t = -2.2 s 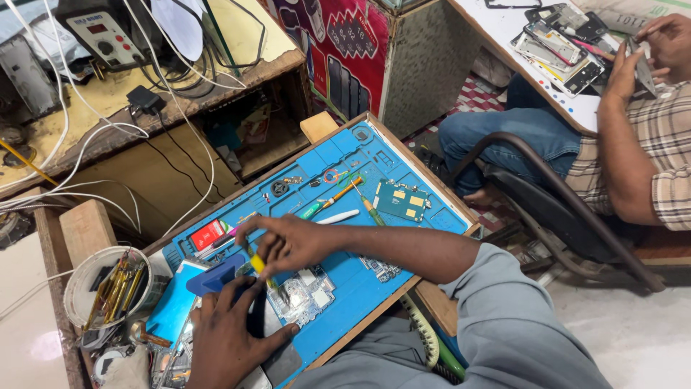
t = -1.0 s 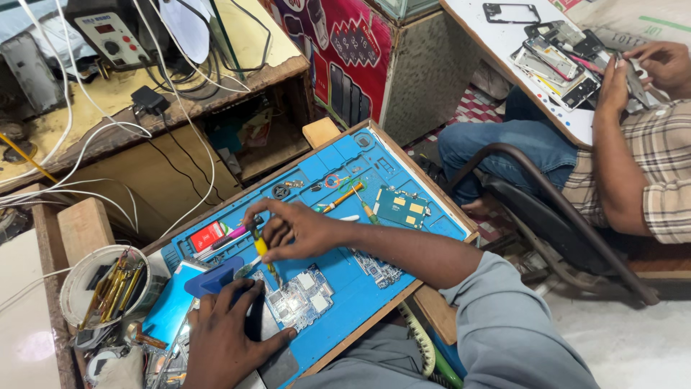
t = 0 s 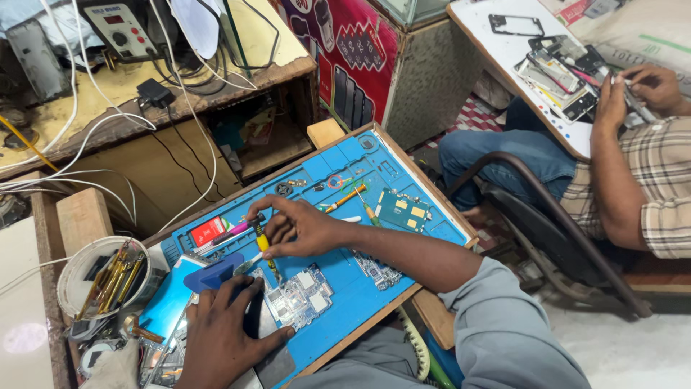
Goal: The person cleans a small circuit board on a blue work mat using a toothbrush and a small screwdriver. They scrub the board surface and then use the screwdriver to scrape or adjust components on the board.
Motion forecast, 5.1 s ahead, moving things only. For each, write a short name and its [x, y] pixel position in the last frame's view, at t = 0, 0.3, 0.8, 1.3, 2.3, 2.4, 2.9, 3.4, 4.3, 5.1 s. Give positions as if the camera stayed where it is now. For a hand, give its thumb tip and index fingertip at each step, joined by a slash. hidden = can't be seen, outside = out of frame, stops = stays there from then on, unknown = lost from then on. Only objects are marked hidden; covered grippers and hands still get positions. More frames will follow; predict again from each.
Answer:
yellow-handled small screwdriver: [263, 244] [261, 247] [260, 259] [258, 261] [270, 257] [274, 238] [270, 257] [275, 228] stops
right hand: [267, 260]/[250, 222] [268, 264]/[247, 224] [267, 271]/[244, 232] [269, 276]/[245, 240] [280, 263]/[258, 228] [279, 254]/[262, 216] [280, 262]/[260, 227] [281, 241]/[272, 202] [281, 243]/[270, 205] [281, 245]/[271, 210]

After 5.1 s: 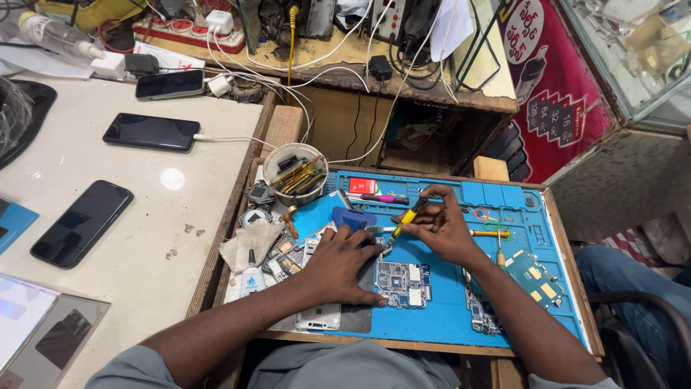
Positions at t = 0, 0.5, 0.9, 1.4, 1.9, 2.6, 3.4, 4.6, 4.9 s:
left hand: [380, 309]/[376, 249] [380, 310]/[375, 246] [379, 311]/[374, 245] [379, 311]/[374, 244] [378, 311]/[374, 242] [377, 311]/[373, 241] [376, 309]/[377, 237] [380, 312]/[387, 224] [380, 312]/[387, 225]

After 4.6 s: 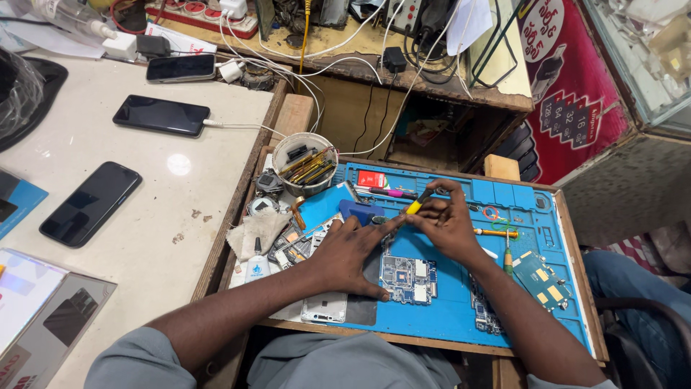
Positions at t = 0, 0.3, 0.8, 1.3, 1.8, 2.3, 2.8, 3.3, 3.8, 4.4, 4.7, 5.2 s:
yellow-handled small screwdriver: [413, 209] [411, 212] [419, 210] [408, 221] [414, 214] [411, 218] [410, 219] [413, 215] [404, 224] [408, 217] [412, 213] [403, 219]
left hand: [386, 304]/[398, 217] [386, 304]/[397, 217] [384, 303]/[398, 216] [386, 303]/[399, 215] [384, 303]/[398, 217] [385, 303]/[398, 217] [385, 303]/[397, 217] [384, 303]/[396, 216] [386, 302]/[397, 215] [381, 299]/[382, 217] stops
right hand: [416, 217]/[433, 186] [415, 220]/[429, 187] [417, 220]/[433, 187] [412, 228]/[422, 193] [414, 226]/[426, 191] [414, 228]/[424, 194] [413, 226]/[425, 191] [413, 225]/[426, 192] [409, 231]/[418, 195] [406, 231]/[418, 194] [410, 225]/[423, 189] [407, 227]/[417, 191]

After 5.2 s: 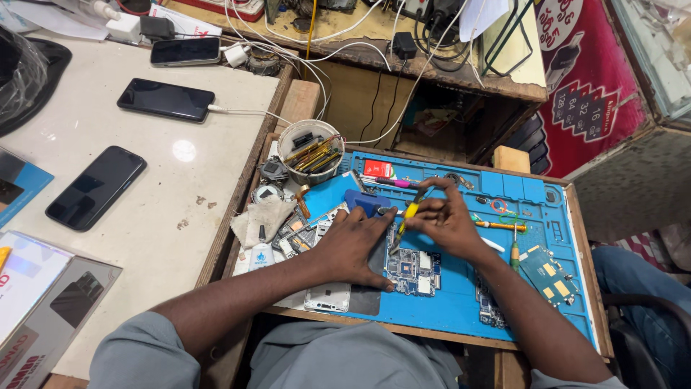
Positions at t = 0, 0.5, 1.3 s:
yellow-handled small screwdriver: [410, 213] [426, 201] [417, 211]

